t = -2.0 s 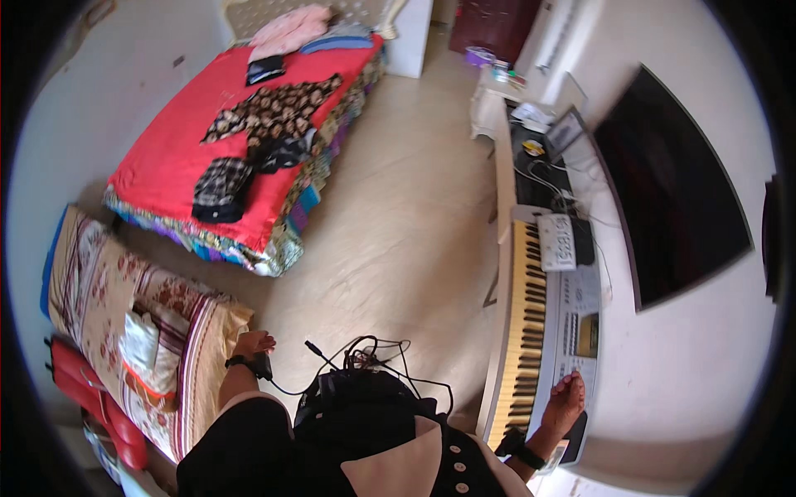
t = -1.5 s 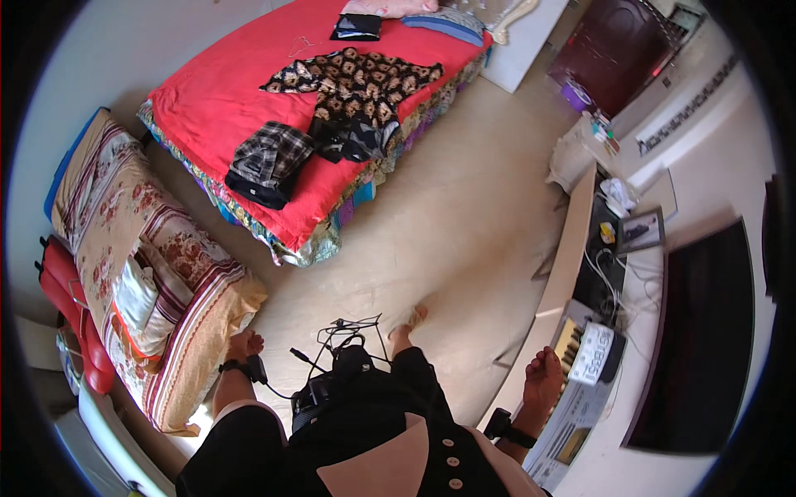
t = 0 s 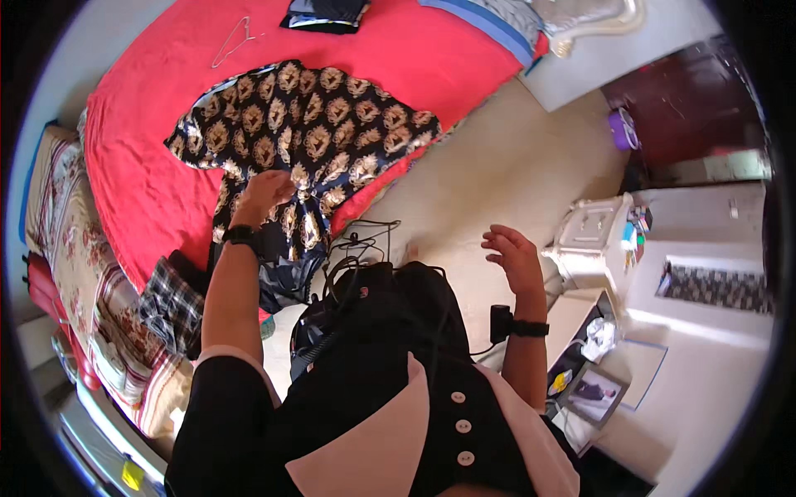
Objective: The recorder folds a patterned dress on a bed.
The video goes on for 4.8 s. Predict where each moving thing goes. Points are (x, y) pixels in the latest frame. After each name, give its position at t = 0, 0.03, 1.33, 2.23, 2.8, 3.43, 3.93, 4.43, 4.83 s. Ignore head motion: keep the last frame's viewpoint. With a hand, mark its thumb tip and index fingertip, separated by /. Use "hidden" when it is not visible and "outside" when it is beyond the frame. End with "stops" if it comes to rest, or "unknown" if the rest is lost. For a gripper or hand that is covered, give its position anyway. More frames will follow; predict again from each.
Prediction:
black dress with gold pattern: (298, 137) (298, 137) (284, 140) (286, 148) (285, 170) (304, 182) (304, 201) (304, 195) (302, 182)
left hand: (278, 179)/(284, 182) (280, 173)/(287, 175) (309, 131)/(313, 133) (209, 144)/(214, 141) (206, 225)/(210, 223) (252, 289)/(255, 289) (261, 315)/(269, 318) (261, 317)/(267, 316) (244, 307)/(253, 300)
right hand: (501, 238)/(494, 230) (495, 225)/(488, 218) (406, 122)/(400, 115) (394, 73)/(395, 72) (412, 142)/(399, 142) (416, 161)/(407, 162) (364, 128)/(351, 110) (396, 169)/(389, 172) (415, 154)/(409, 156)

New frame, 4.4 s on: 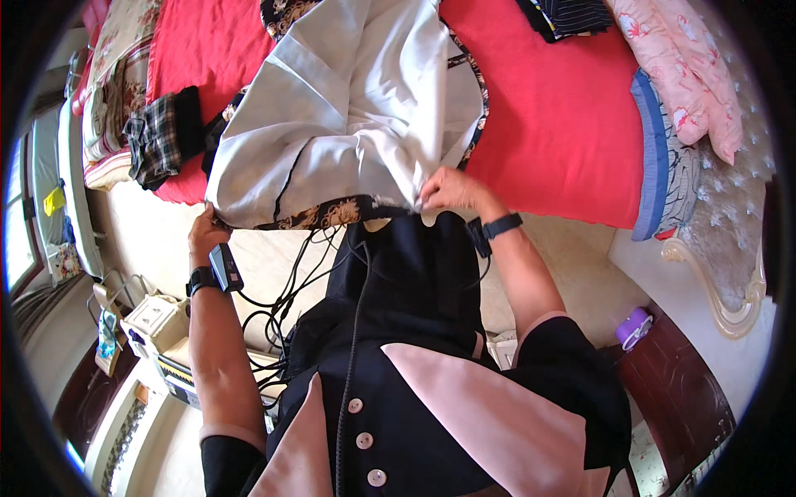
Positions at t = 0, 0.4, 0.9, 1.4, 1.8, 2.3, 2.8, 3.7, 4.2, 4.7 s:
black dress with gold pattern: (346, 130) (355, 117) (337, 110) (326, 106) (368, 105) (365, 105) (366, 113) (344, 114) (336, 101) (351, 85)
left hand: (219, 205)/(225, 206) (213, 184)/(226, 182) (221, 175)/(222, 156) (465, 186)/(488, 167) (235, 157)/(244, 151) (296, 187)/(306, 190) (301, 179)/(305, 174) (273, 218)/(285, 215) (280, 235)/(293, 235) (297, 126)/(286, 108)
right hand: (429, 206)/(424, 200) (455, 218)/(450, 211) (513, 158)/(512, 155) (514, 145)/(508, 132) (548, 141)/(535, 138) (546, 157)/(544, 147) (544, 174)/(539, 170) (452, 76)/(450, 55) outside (420, 75)/(409, 70)

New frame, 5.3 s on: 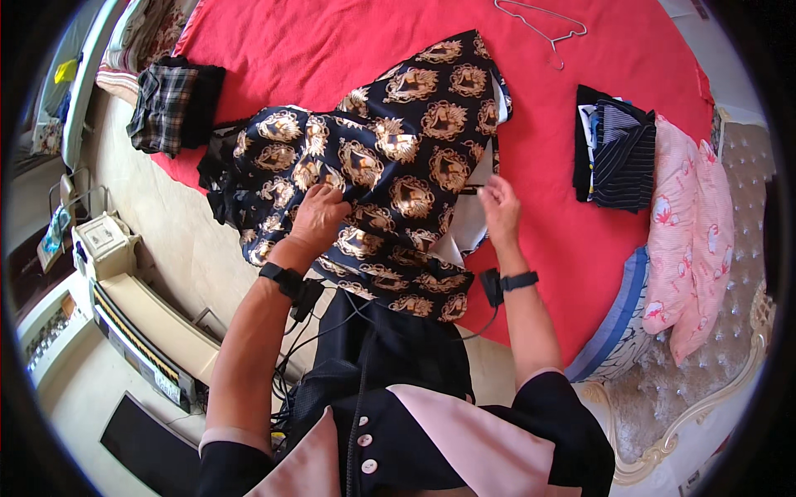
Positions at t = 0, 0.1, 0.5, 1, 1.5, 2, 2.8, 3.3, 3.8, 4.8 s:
black dress with gold pattern: (373, 186) (371, 183) (366, 189) (362, 190) (363, 191) (367, 195) (382, 202) (382, 201) (379, 203) (376, 198)
left hand: (339, 216)/(344, 216) (334, 218)/(340, 218) (338, 248)/(341, 245) (348, 273)/(345, 273) (350, 270)/(352, 268) (367, 267)/(372, 264) (358, 267)/(365, 256) (354, 266)/(361, 257) (352, 268)/(360, 262) (357, 244)/(360, 235)
right hand: (477, 191)/(486, 178) (483, 172)/(488, 163) (479, 171)/(480, 161) (476, 174)/(479, 150) (479, 161)/(480, 139) (465, 174)/(450, 171) (528, 208)/(538, 184) (528, 210)/(533, 191) (512, 218)/(508, 208) (474, 257)/(465, 240)

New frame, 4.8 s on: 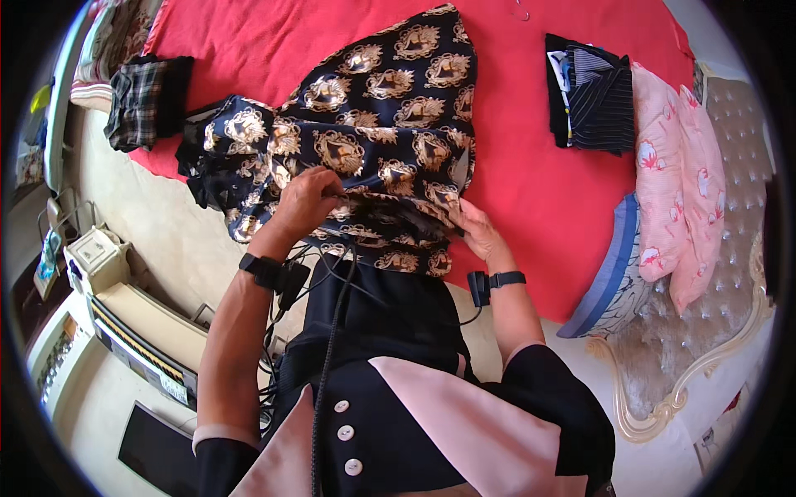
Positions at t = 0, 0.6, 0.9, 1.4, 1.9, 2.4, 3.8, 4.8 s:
black dress with gold pattern: (348, 155) (341, 152) (340, 155) (324, 128) (335, 134) (341, 145) (301, 139) (143, 305)
left hand: (333, 202)/(334, 192) (287, 163)/(298, 138) (254, 137)/(265, 126) (192, 78)/(189, 71) (218, 189)/(223, 197) (210, 187)/(217, 192) (159, 194)/(161, 191) unknown
right hand: (454, 206)/(445, 191) (482, 211)/(483, 202) (495, 208)/(497, 197) (478, 13)/outside (435, 219)/(450, 193) (482, 227)/(476, 224) (447, 219)/(442, 202) (135, 123)/(102, 125)

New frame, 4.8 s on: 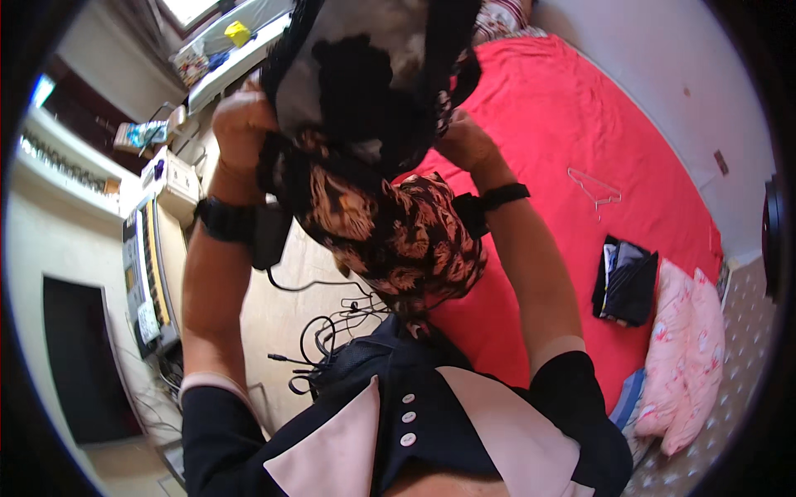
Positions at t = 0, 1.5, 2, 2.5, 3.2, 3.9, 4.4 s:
black dress with gold pattern: (379, 199) (480, 96) (502, 104) (502, 109) (526, 132) (513, 177) (486, 220)
left hand: (279, 112)/(271, 124) outside outside (363, 49)/(360, 31) (284, 66)/(293, 44) (427, 38)/(428, 30) (370, 230)/(370, 224)

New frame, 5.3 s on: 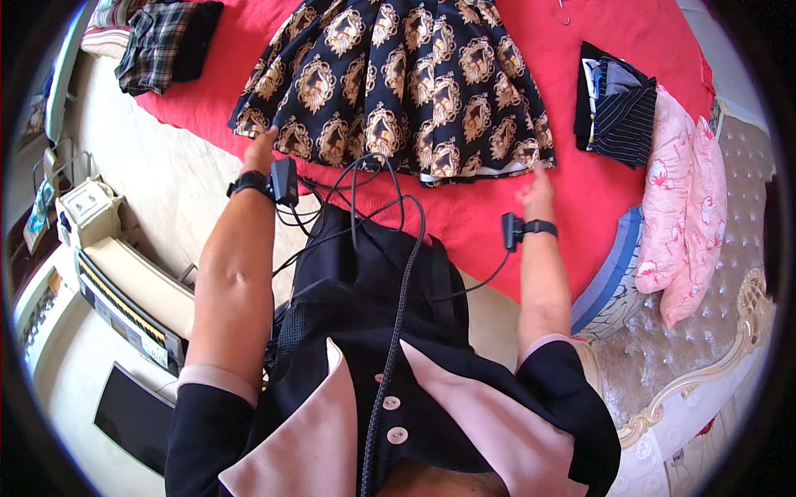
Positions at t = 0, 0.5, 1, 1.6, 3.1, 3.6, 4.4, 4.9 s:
black dress with gold pattern: (398, 68) (387, 47) (409, 65) (409, 65) (408, 72) (423, 78) (423, 82) (414, 87)
left hand: (274, 132)/(274, 134) (311, 133)/(321, 136) (333, 181)/(337, 184) (345, 245)/(348, 241) (420, 175)/(412, 167) (449, 193)/(444, 186) (456, 193)/(450, 183) (455, 166)/(441, 160)
right hand: (537, 160)/(532, 173) (487, 150)/(481, 145) (567, 175)/(569, 173) (477, 178)/(466, 137) (464, 77)/(454, 74) (486, 48)/(467, 47) (473, 73)/(452, 68) (461, 144)/(450, 139)

